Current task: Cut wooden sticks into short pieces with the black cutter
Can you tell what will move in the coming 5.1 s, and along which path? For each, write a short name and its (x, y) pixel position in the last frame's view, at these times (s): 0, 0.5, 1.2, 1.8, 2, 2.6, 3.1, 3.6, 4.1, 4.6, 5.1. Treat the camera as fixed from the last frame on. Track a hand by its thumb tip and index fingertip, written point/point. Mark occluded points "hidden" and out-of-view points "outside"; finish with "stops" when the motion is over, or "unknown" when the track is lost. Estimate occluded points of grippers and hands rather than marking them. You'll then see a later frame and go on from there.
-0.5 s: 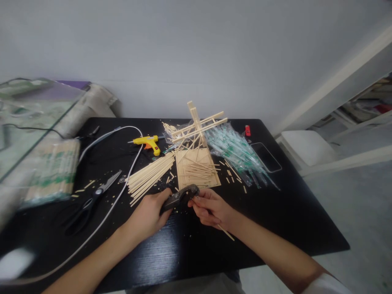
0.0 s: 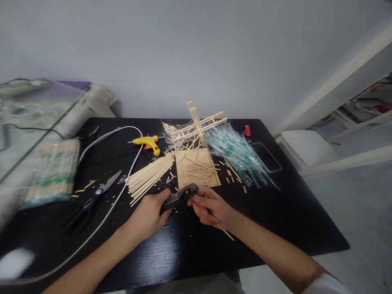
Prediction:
black cutter: (179, 196) (179, 195) (179, 195) (169, 185) (161, 176) (176, 188) stops
left hand: (169, 204)/(167, 208) (169, 204)/(167, 209) (169, 203)/(167, 208) (172, 194)/(165, 205) (172, 190)/(163, 200) (164, 196)/(166, 186) (163, 198)/(166, 188) (163, 199)/(167, 190) (163, 199)/(165, 194) (163, 198)/(165, 191) (165, 196)/(167, 193)

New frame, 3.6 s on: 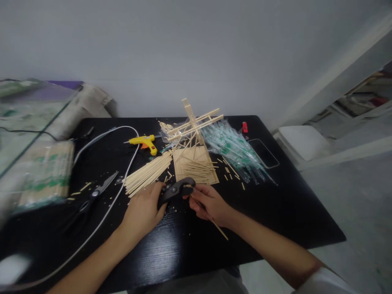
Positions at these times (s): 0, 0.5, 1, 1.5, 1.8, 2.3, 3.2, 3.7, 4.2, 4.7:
black cutter: (176, 189) (176, 189) (176, 189) (175, 188) (154, 177) (144, 172) (113, 166) (120, 167) (121, 166) (173, 172)
long wooden stick: (208, 215) (208, 215) (207, 213) (208, 214) (209, 214) (182, 182) (159, 189) (161, 189) (162, 191) (178, 186)
left hand: (161, 198)/(165, 189) (161, 199)/(164, 194) (161, 198)/(163, 191) (163, 196)/(165, 192) (166, 185)/(163, 193) (161, 185)/(161, 187) (143, 172)/(141, 178) (147, 174)/(146, 179) (149, 173)/(146, 179) (178, 179)/(172, 179)
right hand: (189, 189)/(185, 198) (189, 188)/(185, 198) (189, 188)/(184, 197) (190, 186)/(184, 196) (190, 187)/(182, 182) (203, 172)/(208, 174) (196, 184)/(192, 184) (197, 186)/(194, 189) (194, 186)/(188, 188) (187, 194)/(183, 191)

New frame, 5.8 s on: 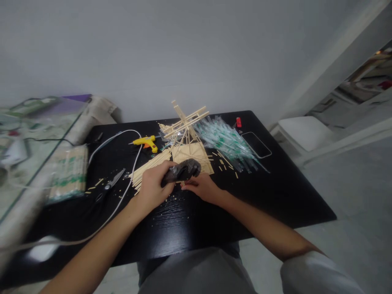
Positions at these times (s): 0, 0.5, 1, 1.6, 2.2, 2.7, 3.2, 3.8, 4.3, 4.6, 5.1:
black cutter: (181, 171) (180, 174) (164, 172) (170, 187) (173, 187) (172, 188) (164, 173) (173, 174) (176, 178) (176, 178) (176, 187)
long wooden stick: hidden hidden hidden (177, 176) (177, 178) (177, 177) (163, 164) hidden hidden hidden hidden
left hand: (172, 176)/(179, 171) (177, 178)/(181, 174) (164, 178)/(165, 171) (157, 195)/(157, 180) (162, 195)/(160, 187) (152, 194)/(156, 195) (154, 178)/(155, 170) (167, 179)/(165, 180) (168, 182)/(165, 185) (169, 183)/(164, 188) (172, 188)/(165, 194)
right hand: (182, 188)/(182, 186) (183, 189)/(180, 185) (183, 189)/(180, 174) (185, 189)/(181, 170) (186, 186)/(181, 173) (185, 187)/(181, 175) (188, 178)/(188, 176) (189, 175)/(187, 177) (183, 182)/(182, 185) (182, 181)/(183, 186) (186, 192)/(182, 174)

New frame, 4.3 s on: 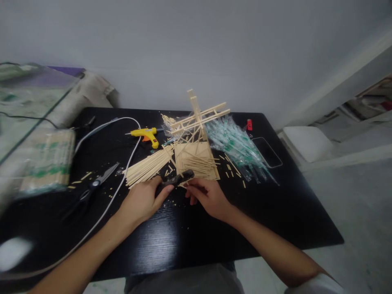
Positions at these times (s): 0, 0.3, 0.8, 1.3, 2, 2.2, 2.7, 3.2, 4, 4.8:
black cutter: (177, 180) (178, 180) (176, 191) (174, 194) (150, 162) (149, 163) (148, 166) (167, 180) (185, 184) (181, 180)
long wooden stick: hidden hidden hidden hidden (173, 170) (171, 189) (169, 193) (178, 196) hidden hidden
short wooden stick: (187, 186) (188, 187) (193, 199) (196, 206) (190, 212) (186, 222) (186, 212) (183, 209) hidden hidden
left hand: (169, 184)/(164, 186) (169, 185)/(163, 189) (173, 191)/(163, 197) (174, 195)/(161, 202) (165, 174)/(165, 181) (168, 177)/(168, 181) (167, 180)/(164, 185) (179, 192)/(176, 197) (184, 191)/(185, 188) (182, 191)/(180, 186)
right hand: (187, 188)/(185, 190) (186, 187)/(186, 192) (191, 201)/(188, 179) (191, 209)/(182, 190) (185, 215)/(177, 194) (181, 226)/(171, 206) (183, 218)/(184, 202) (179, 214)/(183, 205) (182, 192)/(181, 190) (180, 192)/(180, 191)

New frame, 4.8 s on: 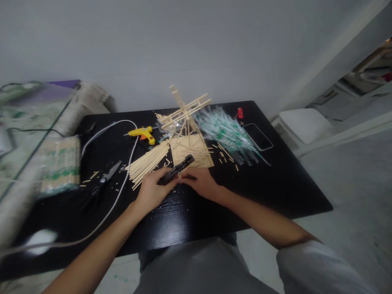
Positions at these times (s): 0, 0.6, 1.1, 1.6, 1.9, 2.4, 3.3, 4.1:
black cutter: (176, 170) (176, 170) (176, 171) (162, 177) (169, 180) (170, 181) (162, 158) (171, 176)
left hand: (178, 179)/(177, 175) (178, 179)/(177, 176) (178, 178)/(176, 176) (149, 186)/(150, 174) (157, 188)/(157, 177) (159, 190)/(157, 188) (160, 163)/(154, 160) (172, 176)/(163, 185)
right hand: (178, 180)/(177, 180) (178, 180)/(177, 180) (178, 181)/(178, 181) (178, 182)/(179, 181) (180, 180)/(180, 180) (180, 180)/(179, 180) (188, 169)/(187, 169) (183, 187)/(181, 165)

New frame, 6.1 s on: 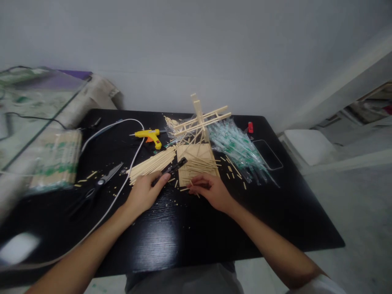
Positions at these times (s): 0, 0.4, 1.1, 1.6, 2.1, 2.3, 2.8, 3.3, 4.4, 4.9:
black cutter: (171, 169) (179, 180) (180, 182) (181, 182) (181, 182) (181, 183) (181, 183) (182, 182) (159, 165) (158, 162)
left hand: (169, 174)/(162, 188) (176, 184)/(167, 178) (178, 188)/(167, 180) (178, 188)/(167, 180) (179, 188)/(169, 178) (178, 189)/(168, 181) (178, 189)/(169, 181) (179, 189)/(169, 178) (160, 164)/(166, 179) (171, 173)/(165, 178)
right hand: (189, 189)/(191, 183) (192, 186)/(191, 183) (192, 188)/(192, 185) (192, 188)/(192, 186) (192, 188)/(191, 186) (192, 188)/(190, 186) (192, 188)/(192, 187) (192, 188)/(192, 187) (192, 186)/(189, 177) (196, 179)/(194, 180)

